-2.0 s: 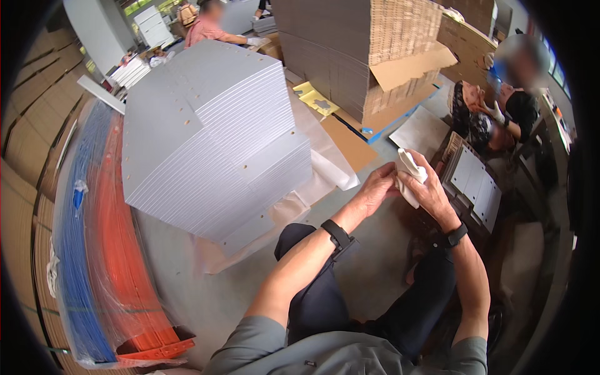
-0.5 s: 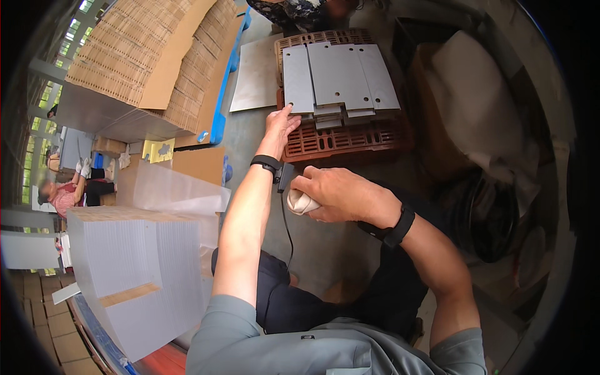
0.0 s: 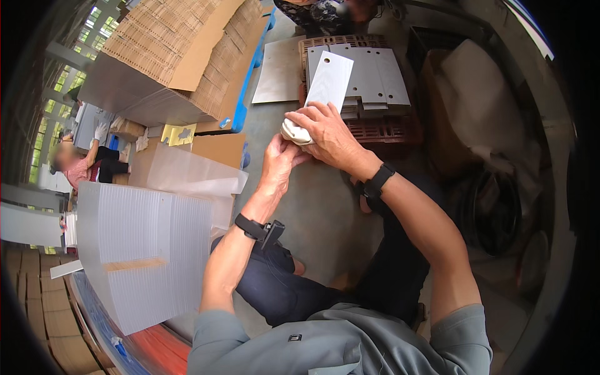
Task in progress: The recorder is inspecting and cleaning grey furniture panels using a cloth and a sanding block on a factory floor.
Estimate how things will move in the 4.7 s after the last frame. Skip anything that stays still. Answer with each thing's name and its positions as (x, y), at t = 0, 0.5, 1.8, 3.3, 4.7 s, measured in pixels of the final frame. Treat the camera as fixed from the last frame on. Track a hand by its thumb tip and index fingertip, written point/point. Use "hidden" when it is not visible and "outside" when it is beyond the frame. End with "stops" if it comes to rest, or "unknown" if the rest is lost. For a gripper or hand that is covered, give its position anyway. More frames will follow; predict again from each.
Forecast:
white cloth: (296, 132) (324, 103) (257, 159) (296, 228) (232, 203)
grey panel with two holes: (326, 92) (245, 165) (215, 190) (193, 201) (217, 214)
left hand: (297, 138)/(296, 133) (242, 215)/(238, 203) (215, 197)/(252, 176) (186, 196)/(221, 170) (238, 212)/(260, 205)
right hand: (307, 138)/(292, 110) (318, 95)/(312, 94) (249, 178)/(240, 152) (306, 224)/(291, 226) (235, 199)/(218, 189)

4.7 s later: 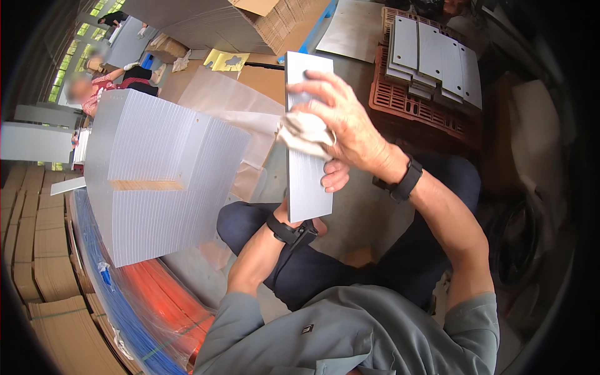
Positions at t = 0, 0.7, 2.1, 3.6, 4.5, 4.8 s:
white cloth: (306, 134) (363, 54) (339, 193) (362, 140) (411, 91) (405, 65)
grey panel with two holes: (309, 137) (329, 135) (268, 114) hidden hidden hidden
grey panel with two holes: (405, 42) (405, 42) (405, 42) (405, 42) (397, 53) (400, 127)
left hand: (306, 148)/(335, 146) (291, 125)/(344, 121) (288, 123)/(246, 109) (384, 80)/(372, 75) (369, 72)/(366, 72) (348, 146)/(348, 136)
right hand: (307, 131)/(297, 112) (341, 58)/(344, 28) (352, 188)/(337, 187) (377, 138)/(369, 124) (419, 105)/(413, 81) (415, 60)/(418, 50)

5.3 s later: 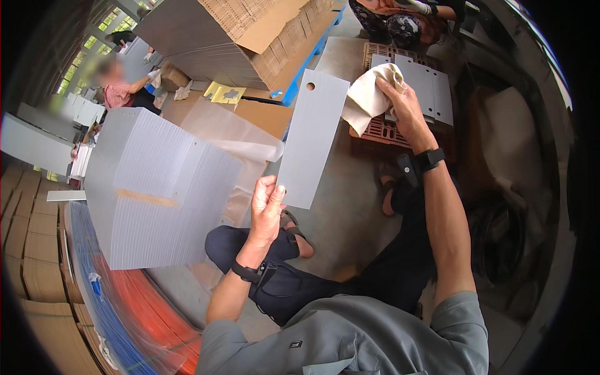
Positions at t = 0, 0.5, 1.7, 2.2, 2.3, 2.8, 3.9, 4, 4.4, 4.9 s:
white cloth: (371, 95) (342, 107) (312, 176) (297, 201) (294, 207) (329, 105) (375, 77) (376, 80) (317, 110) (340, 234)
grey panel with two holes: (312, 139) (307, 127) (263, 130) (255, 135) (256, 136) (310, 160) (304, 165) (305, 164) (306, 158) (271, 151)
left hand: (283, 188)/(281, 180) (282, 180)/(280, 172) (256, 129)/(260, 123) (232, 137)/(265, 122) (230, 139)/(268, 122) (282, 155)/(322, 152) (276, 160)/(319, 160) (276, 160)/(319, 160) (276, 150)/(319, 150) (247, 145)/(284, 133)
right hand: (379, 82)/(377, 81) (337, 98)/(331, 92) (303, 172)/(302, 161) (306, 196)/(293, 185) (302, 202)/(289, 194) (333, 97)/(334, 80) (371, 70)/(378, 52) (372, 72)/(378, 55) (323, 115)/(310, 99) (337, 237)/(323, 238)

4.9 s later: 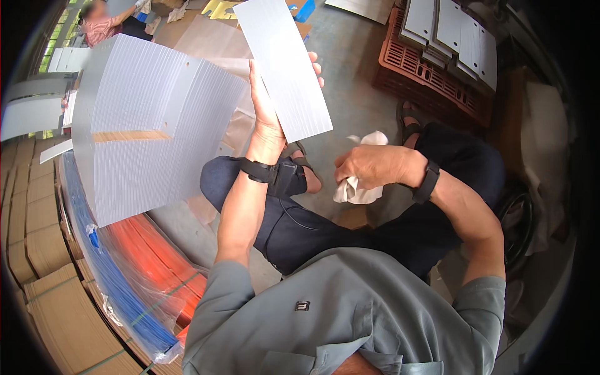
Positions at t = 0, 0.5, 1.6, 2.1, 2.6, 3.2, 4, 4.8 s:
white cloth: (360, 180) (330, 28) (328, 66) (338, 93) (337, 89) (336, 95) (299, 100) (346, 119)
grey panel with two holes: (285, 67) (295, 63) (259, 57) (270, 59) (297, 74) (294, 81) (274, 78) (231, 93)
left hand: (250, 61)/(301, 48) (262, 50)/(312, 41) (226, 55)/(277, 32) (296, 60)/(252, 56) (293, 71)/(282, 67) (282, 75)/(287, 72) (260, 72)/(269, 67) (206, 90)/(223, 86)
right hand: (356, 183)/(340, 182) (338, 17)/outside (335, 63)/(334, 36) (335, 88)/(334, 74) (322, 79)/(323, 73) (320, 85)/(322, 78) (314, 136)/(286, 130) (341, 115)/(333, 105)

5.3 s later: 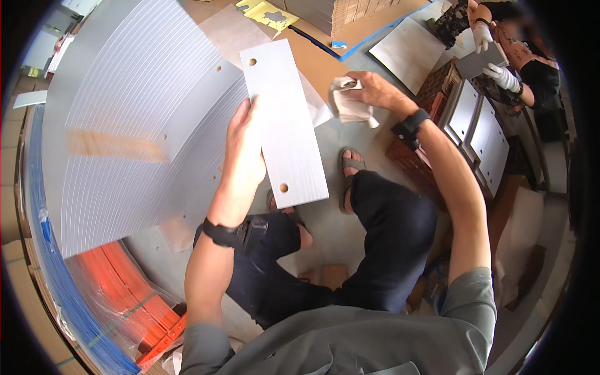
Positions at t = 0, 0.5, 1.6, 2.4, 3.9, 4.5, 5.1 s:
white cloth: (352, 101) (335, 75) stops
grey panel with two holes: (285, 124) (307, 94) (308, 106) (309, 110) (308, 114) (315, 70) (306, 62)
blue sanding block: (339, 44) (345, 45) (355, 65) (357, 57) (357, 62) (387, 72) (377, 93)
left hand: (262, 93)/(274, 98) (291, 85)/(296, 85) (297, 101)/(297, 104) (300, 107)/(300, 106) (299, 111)/(298, 111) (307, 59)/(304, 58) (301, 54)/(291, 51)
right hand: (349, 91)/(348, 78) (346, 49)/(349, 38) (365, 65)/(350, 66) (350, 64)/(348, 61) (345, 70)/(351, 71) (382, 75)/(379, 74) (364, 104)/(373, 95)

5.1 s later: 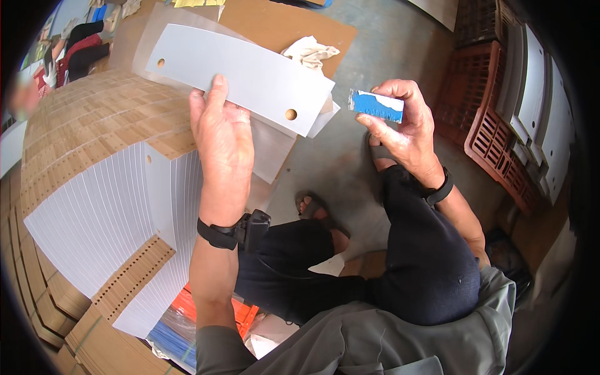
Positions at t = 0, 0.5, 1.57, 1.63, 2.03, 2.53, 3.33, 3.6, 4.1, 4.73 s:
grey panel with two holes: (241, 77) (228, 69) (228, 67) (229, 67) (241, 70) (199, 97) (198, 96) (241, 90) (262, 89) (176, 174)
blue sanding block: (377, 106) (344, 132) (343, 129) (340, 126) (348, 123) (350, 120) (360, 84) (338, 12) outside outside
left hand: (221, 78)/(213, 69) (215, 76)/(205, 66) (220, 73)/(208, 66) (221, 72)/(210, 65) (212, 74)/(207, 62) (196, 66)/(234, 29) (191, 80)/(246, 42) (205, 89)/(228, 82) (231, 92)/(240, 86) (195, 237)/(149, 228)
right hand: (360, 120)/(375, 93) (326, 140)/(355, 124) (324, 136)/(354, 125) (323, 135)/(351, 124) (334, 133)/(357, 120) (338, 128)/(360, 114) (353, 90)/(362, 77) (336, 20)/(340, 11) outside (188, 139)/(201, 138)

